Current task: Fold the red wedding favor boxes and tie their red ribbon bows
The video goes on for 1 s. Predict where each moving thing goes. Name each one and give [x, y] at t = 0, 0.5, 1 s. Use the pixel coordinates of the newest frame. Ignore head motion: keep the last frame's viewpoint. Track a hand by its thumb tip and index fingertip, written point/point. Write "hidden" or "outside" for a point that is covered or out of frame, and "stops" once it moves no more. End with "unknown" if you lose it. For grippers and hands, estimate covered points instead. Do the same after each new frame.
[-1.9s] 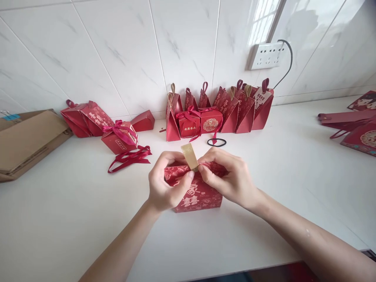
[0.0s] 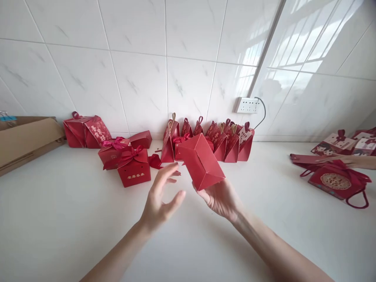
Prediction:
red patterned favor box with gold loop: [201, 161] [213, 177] [213, 183]
left hand: [184, 190]/[179, 165] [194, 213]/[200, 187] [195, 217]/[213, 214]
right hand: [206, 168]/[197, 167] [206, 175]/[195, 180] [193, 183]/[175, 200]

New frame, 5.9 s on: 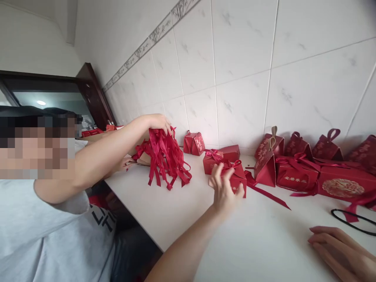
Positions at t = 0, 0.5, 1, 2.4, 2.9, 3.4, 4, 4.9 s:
red favor box with red ribbon bow: [233, 178] [233, 178] [235, 177] [242, 180] [241, 179] [241, 178] [238, 175] [302, 219]
left hand: [238, 184]/[234, 171] [240, 186]/[223, 166] [243, 190]/[229, 169] [245, 195]/[236, 172] [244, 194]/[234, 171] [243, 194]/[234, 171] [243, 181]/[221, 166] [275, 200]/[264, 185]

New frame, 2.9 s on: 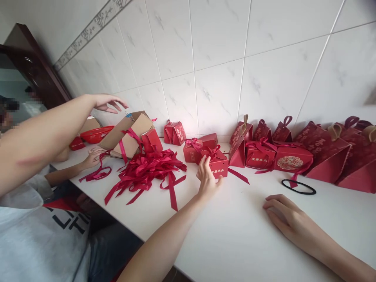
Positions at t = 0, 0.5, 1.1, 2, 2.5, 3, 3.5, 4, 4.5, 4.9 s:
red favor box with red ribbon bow: [216, 164] [216, 164] [214, 161] [261, 191] [262, 185] [263, 182] [263, 182] [261, 183] stops
left hand: [218, 177]/[211, 157] [218, 177]/[211, 157] [218, 166]/[199, 154] [242, 178]/[234, 167] [251, 189]/[243, 175] [247, 186]/[244, 198] [249, 183]/[241, 190] [252, 187]/[239, 186] [249, 185]/[237, 188] [250, 191]/[236, 193]
right hand: [268, 210]/[264, 211] [268, 209]/[264, 211] [270, 208]/[263, 209] [289, 189]/[274, 182] [275, 197]/[279, 204] [287, 189]/[279, 200] [288, 189]/[274, 189] [273, 199]/[273, 185] stops

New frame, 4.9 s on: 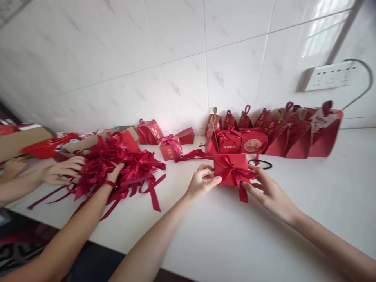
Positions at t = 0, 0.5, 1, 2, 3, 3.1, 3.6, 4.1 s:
left hand: [222, 178]/[211, 182] [230, 189]/[211, 156] [232, 195]/[211, 156] [232, 193]/[211, 157] [224, 174]/[215, 181] [224, 174]/[215, 181] [219, 171]/[213, 178] [218, 171]/[211, 179]
right hand: [241, 179]/[241, 170] [239, 183]/[239, 173] [239, 185]/[240, 175] [233, 189]/[241, 177] [246, 175]/[245, 183] [248, 171]/[246, 183] [251, 168]/[253, 186] [251, 169]/[239, 176]

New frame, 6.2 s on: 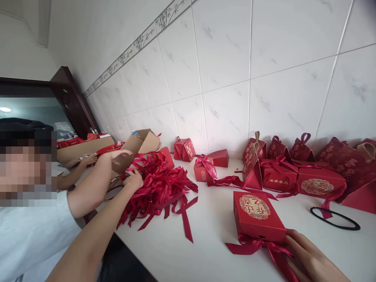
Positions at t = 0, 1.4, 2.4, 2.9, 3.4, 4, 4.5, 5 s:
red favor box with red ribbon bow: [258, 222] [286, 234] [285, 226] [290, 232] [293, 238] stops
right hand: [281, 249]/[270, 241] [319, 225]/[330, 258] [282, 270]/outside [290, 280]/outside outside outside [350, 262]/outside outside

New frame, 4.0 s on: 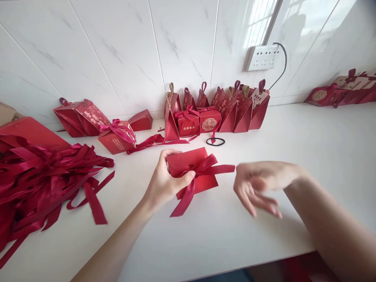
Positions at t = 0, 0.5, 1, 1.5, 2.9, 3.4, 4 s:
left hand: [193, 171]/[180, 155] [192, 168]/[180, 154] [193, 171]/[183, 153] [193, 167]/[180, 154] [176, 160]/[172, 169] [177, 161]/[173, 166] [175, 162]/[173, 164]
right hand: [242, 191]/[251, 221] [216, 167]/[231, 175] [214, 189]/[221, 194] [219, 196]/[232, 193] [206, 165]/[216, 164] [210, 160]/[218, 162] [211, 155]/[215, 153]

